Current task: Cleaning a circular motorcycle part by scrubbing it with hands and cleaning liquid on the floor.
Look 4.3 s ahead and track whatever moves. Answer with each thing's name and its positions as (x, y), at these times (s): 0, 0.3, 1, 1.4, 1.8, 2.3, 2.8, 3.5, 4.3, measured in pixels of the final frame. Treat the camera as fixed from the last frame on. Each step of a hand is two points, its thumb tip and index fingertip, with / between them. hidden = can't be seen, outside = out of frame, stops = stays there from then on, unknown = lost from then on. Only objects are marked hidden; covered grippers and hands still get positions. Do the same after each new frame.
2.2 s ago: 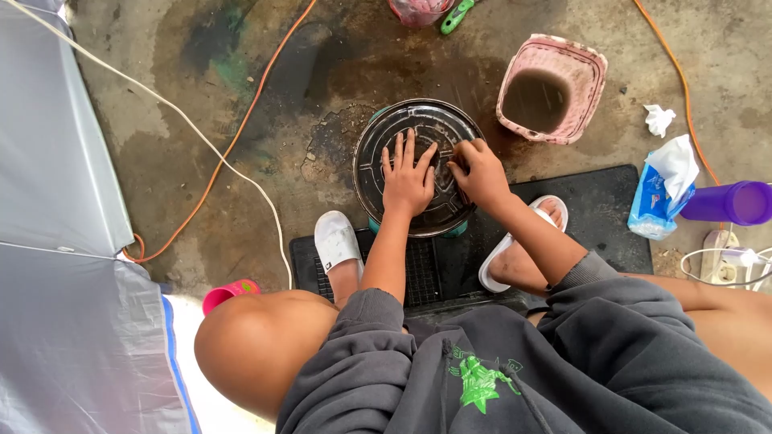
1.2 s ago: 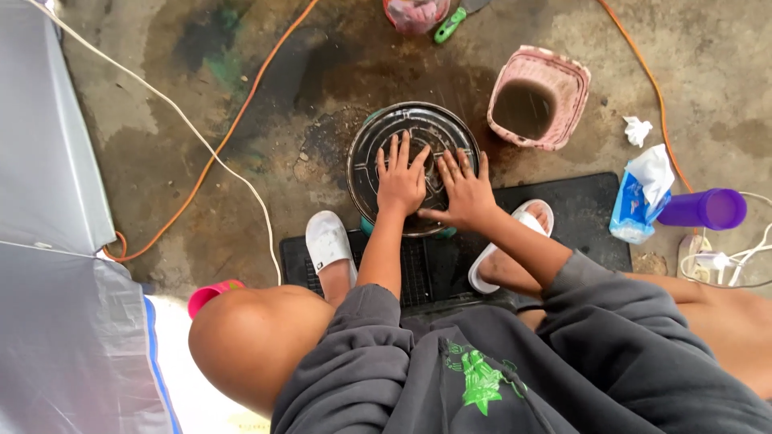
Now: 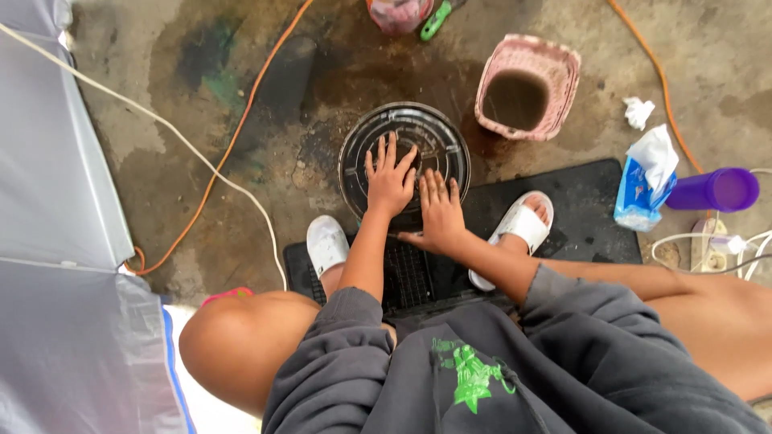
left hand: (413, 167)/(416, 147) (414, 168)/(416, 147) (411, 166)/(420, 148) (408, 167)/(417, 148) (405, 166)/(414, 144) (406, 170)/(414, 148) (406, 169)/(415, 148) (421, 180)/(408, 150) (423, 183)/(408, 144)
right hand: (400, 240)/(424, 181) (400, 236)/(425, 179) (402, 221)/(428, 168) (404, 225)/(425, 170) (399, 218)/(423, 158) (401, 218)/(431, 157) (408, 201)/(439, 151) (418, 202)/(431, 139) (451, 203)/(433, 151)

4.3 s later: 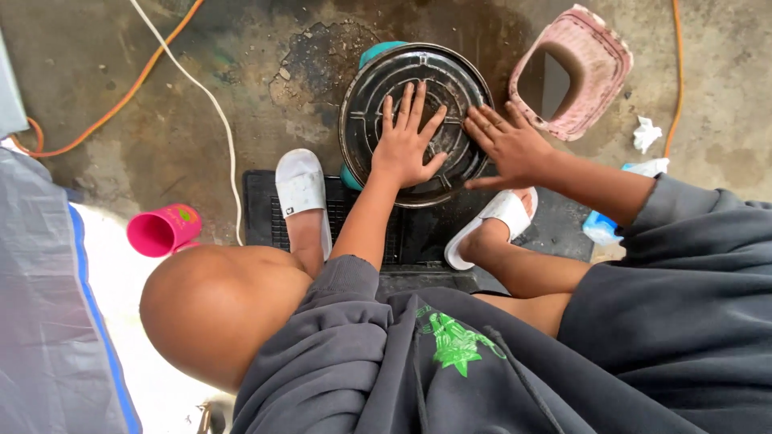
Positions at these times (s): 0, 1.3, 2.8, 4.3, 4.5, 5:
left hand: (444, 154)/(442, 103) (445, 161)/(440, 105) (454, 159)/(445, 104) (458, 159)/(441, 102) stops
right hand: (469, 188)/(466, 119) (430, 151)/(451, 90) (441, 146)/(454, 94) (461, 148)/(469, 89) (452, 147)/(462, 96) (443, 143)/(456, 95)

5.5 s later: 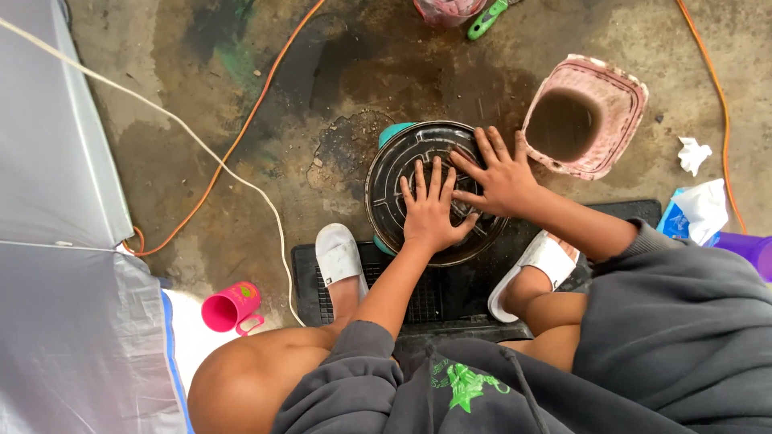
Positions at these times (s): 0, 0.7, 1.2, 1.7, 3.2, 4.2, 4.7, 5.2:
right hand: (455, 197)/(456, 155) (469, 204)/(469, 163) (474, 208)/(475, 165) (471, 204)/(473, 162) (466, 203)/(468, 162) (458, 196)/(458, 159) (453, 196)/(454, 158) (451, 192)/(455, 156)

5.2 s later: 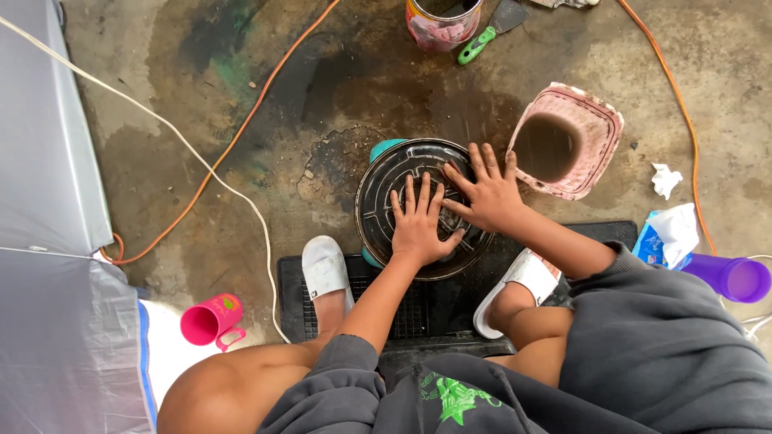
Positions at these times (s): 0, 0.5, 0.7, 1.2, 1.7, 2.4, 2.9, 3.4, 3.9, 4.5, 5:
round black metal cover: (425, 209) (428, 210) (428, 212) (441, 209) (453, 208) (446, 204) (439, 204) (439, 197) (423, 188) (418, 195) (424, 190)
left hand: (461, 231)/(441, 184) (462, 231)/(442, 184) (458, 230)/(441, 189) (546, 307)/(607, 264) (701, 385)/(746, 379) (596, 331)/(602, 286) (470, 251)/(449, 207) (430, 251)/(439, 205) (469, 227)/(462, 183) (482, 206)/(463, 166) (482, 231)/(472, 192)
right hand: (445, 204)/(449, 169) (452, 208)/(453, 173) (454, 209)/(454, 176) (455, 199)/(464, 167) (456, 194)/(477, 165) (463, 208)/(472, 171) (482, 216)/(477, 188) (509, 217)/(483, 199) (499, 205)/(493, 188) (496, 216)/(488, 193) (501, 227)/(493, 215)

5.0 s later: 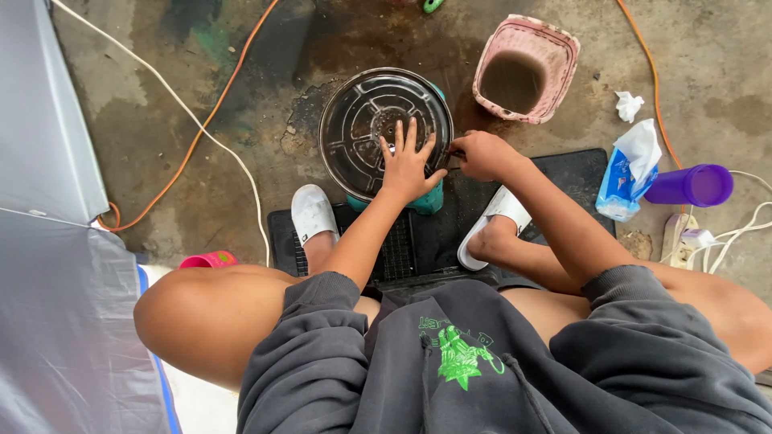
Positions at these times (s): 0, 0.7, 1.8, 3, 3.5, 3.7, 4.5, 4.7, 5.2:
round black metal cover: (386, 135) (395, 139) (399, 137) (393, 137) (392, 142) stops
left hand: (445, 170)/(432, 134) (426, 191)/(429, 148) (426, 197)/(423, 139) (421, 198)/(418, 141) (423, 202)/(416, 145) (427, 202)/(417, 146) (423, 216)/(420, 150) (422, 218)/(420, 148) (425, 210)/(417, 142)
right hand: (461, 162)/(454, 154) (443, 166)/(452, 138) (417, 179)/(452, 141) (403, 205)/(438, 154) (437, 191)/(441, 162) (444, 174)/(447, 146) (449, 173)/(452, 141) (442, 174)/(441, 143) (437, 182)/(438, 152)

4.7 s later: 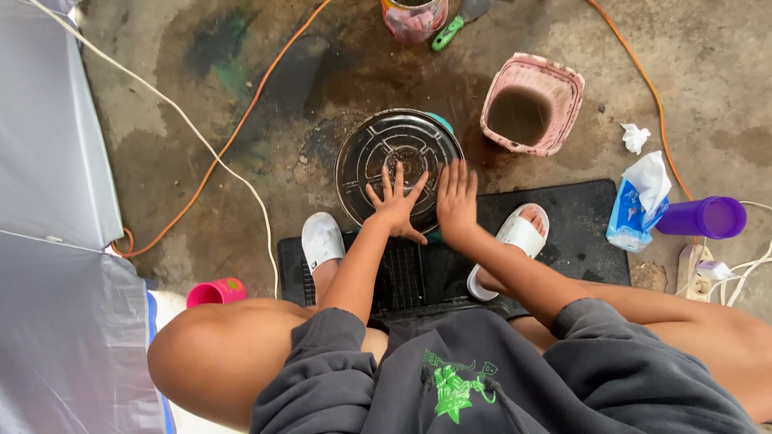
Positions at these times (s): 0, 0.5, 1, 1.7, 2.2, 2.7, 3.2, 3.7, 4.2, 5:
left hand: (426, 241)/(425, 171) (430, 233)/(421, 165) (437, 230)/(426, 163) (436, 232)/(424, 166) (435, 234)/(424, 167) (435, 233)/(423, 167) (436, 225)/(427, 160) (439, 227)/(425, 161) stops
right hand: (446, 196)/(446, 167) (441, 205)/(443, 176) (449, 212)/(449, 175) (457, 189)/(454, 155) (458, 186)/(453, 150) (447, 189)/(442, 163) (438, 224)/(444, 175) (444, 219)/(447, 176) (451, 205)/(454, 167) (454, 201)/(454, 166)

